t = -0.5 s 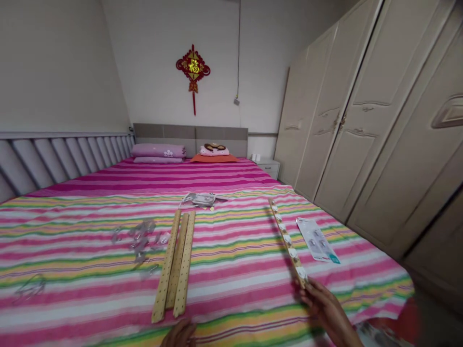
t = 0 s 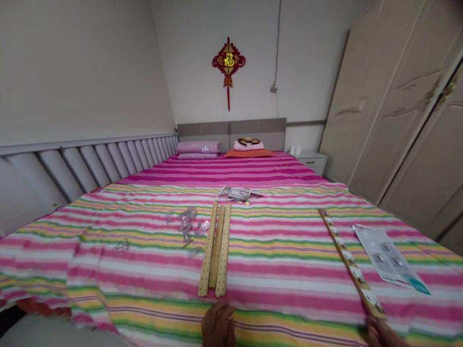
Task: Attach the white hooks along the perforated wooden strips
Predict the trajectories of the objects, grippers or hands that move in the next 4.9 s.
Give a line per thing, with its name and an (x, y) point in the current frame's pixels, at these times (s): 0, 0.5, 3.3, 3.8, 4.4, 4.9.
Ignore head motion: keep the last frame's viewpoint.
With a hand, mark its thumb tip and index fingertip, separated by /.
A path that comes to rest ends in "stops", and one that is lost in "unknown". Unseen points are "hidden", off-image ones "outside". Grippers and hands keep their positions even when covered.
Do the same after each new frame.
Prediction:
clear adhesive hook: (205, 227) (205, 227) (219, 241) (244, 274) (250, 276) (256, 286)
left hand: (229, 319)/(232, 310) (226, 315)/(231, 309) (215, 236)/(212, 240) (240, 268)/(234, 273) (246, 268)/(244, 271) (252, 282)/(249, 285)

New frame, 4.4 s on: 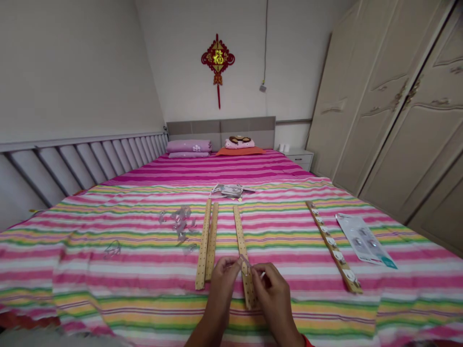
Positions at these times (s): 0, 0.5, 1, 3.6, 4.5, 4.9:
clear adhesive hook: (245, 266) (250, 275) (251, 290) (247, 284) stops
clear adhesive hook: (192, 248) (192, 248) (192, 248) (189, 248) (233, 246) (244, 244)
left hand: (240, 259)/(238, 262) (246, 271)/(243, 274) (248, 281)/(243, 285) (186, 249)/(182, 260) (228, 247)/(225, 251) (239, 238)/(237, 242)
right hand: (253, 268)/(252, 273) (257, 275)/(256, 287) (255, 285)/(259, 297) (255, 268)/(253, 276) (242, 246)/(240, 249) (250, 245)/(249, 252)

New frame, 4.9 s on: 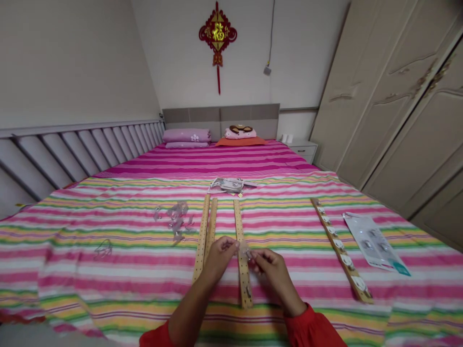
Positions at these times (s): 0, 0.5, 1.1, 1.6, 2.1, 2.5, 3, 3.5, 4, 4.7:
clear adhesive hook: (245, 252) (245, 257) (244, 259) (244, 261) stops
clear adhesive hook: hidden hidden hidden hidden hidden (177, 238) (175, 243) (181, 246) (188, 249) (230, 246)
left hand: (239, 243)/(237, 247) (242, 249)/(239, 250) (239, 249)/(239, 251) (240, 252)/(236, 250) (243, 250)/(235, 252) (241, 248)/(235, 251) (181, 242)/(179, 239) unknown
right hand: (251, 252)/(250, 258) (249, 257)/(253, 268) (249, 258)/(250, 269) (249, 259)/(248, 268) (249, 259)/(247, 269) (248, 261)/(246, 270) (249, 257)/(249, 269) (255, 256)/(254, 269) (228, 254)/(230, 262) (234, 244)/(237, 249)

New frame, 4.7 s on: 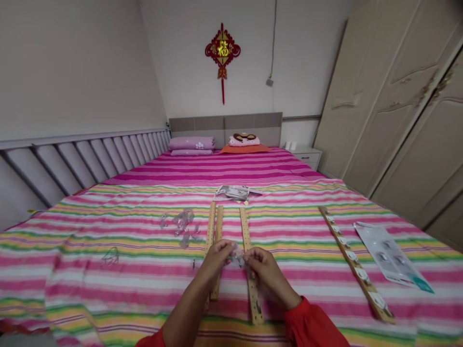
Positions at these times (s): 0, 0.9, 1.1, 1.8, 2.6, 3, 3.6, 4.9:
clear adhesive hook: (239, 256) (250, 250) stops
clear adhesive hook: (194, 264) (194, 264) (194, 264) (194, 264) (192, 265) (192, 265) (198, 262) (251, 261)
left hand: (237, 242)/(236, 248) (248, 246)/(246, 245) (246, 247)/(246, 245) (247, 245)/(242, 245) (213, 253)/(212, 255) (197, 261)/(193, 266) (197, 260)/(197, 259) (245, 256)/(243, 261)
right hand: (243, 254)/(246, 260) (254, 253)/(257, 257) (254, 252)/(256, 257) (252, 250)/(252, 248) (256, 249)/(253, 244) (258, 250)/(253, 253) (261, 253)/(257, 255) (260, 255)/(261, 263)

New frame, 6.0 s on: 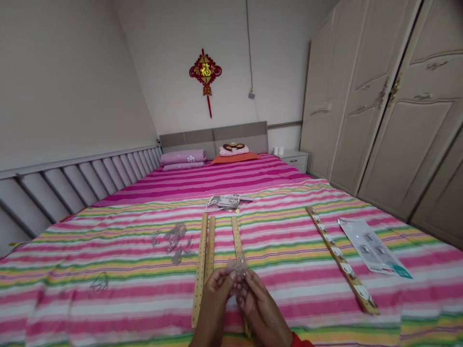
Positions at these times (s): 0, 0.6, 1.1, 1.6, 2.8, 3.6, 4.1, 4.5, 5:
clear adhesive hook: (238, 272) (240, 264) (239, 246) stops
clear adhesive hook: hidden hidden hidden (190, 241) (190, 241) (189, 239) (197, 233) (226, 233) (236, 237)
left hand: (238, 273)/(235, 272) (240, 261)/(236, 265) (239, 240)/(236, 240) (237, 242)/(235, 243) (236, 239)/(237, 243) (191, 240)/(188, 245) (197, 233)/(196, 239) (227, 236)/(226, 241) (234, 234)/(232, 242)
right hand: (246, 273)/(243, 271) (247, 262)/(245, 259) (240, 240)/(243, 244) (241, 242)/(242, 244) (242, 243)/(237, 239) (246, 238)/(243, 241) (246, 237)/(245, 242) (241, 232)/(241, 239) (238, 231)/(240, 236)

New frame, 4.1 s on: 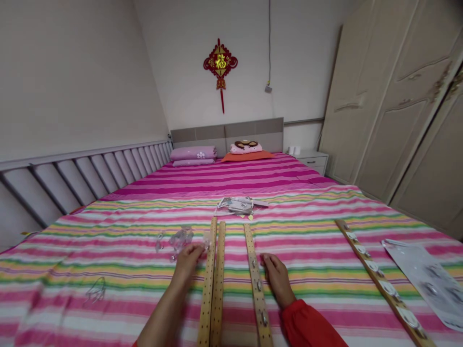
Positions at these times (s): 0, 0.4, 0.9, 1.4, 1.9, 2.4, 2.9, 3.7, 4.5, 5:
clear adhesive hook: (205, 245) (240, 248) (252, 255) (251, 245) stops
clear adhesive hook: hidden (173, 257) (173, 257) (173, 257) (173, 257) (173, 257) (173, 257) (173, 257) (191, 254) (203, 251)
left hand: (205, 245)/(203, 251) (241, 253)/(239, 257) (249, 250)/(246, 259) (247, 242)/(247, 244) (245, 243)/(246, 245) (245, 245)/(244, 246) (245, 245)/(245, 246) (227, 260)/(227, 260) (186, 259)/(189, 262) (208, 253)/(208, 253)
right hand: (263, 254)/(261, 259) (258, 249)/(257, 256) (254, 248)/(255, 253) (253, 241)/(254, 243) (252, 241)/(254, 243) (252, 242)/(254, 244) (252, 240)/(247, 241) (264, 243)/(262, 251) (268, 257)/(263, 260) (267, 259)/(263, 261)

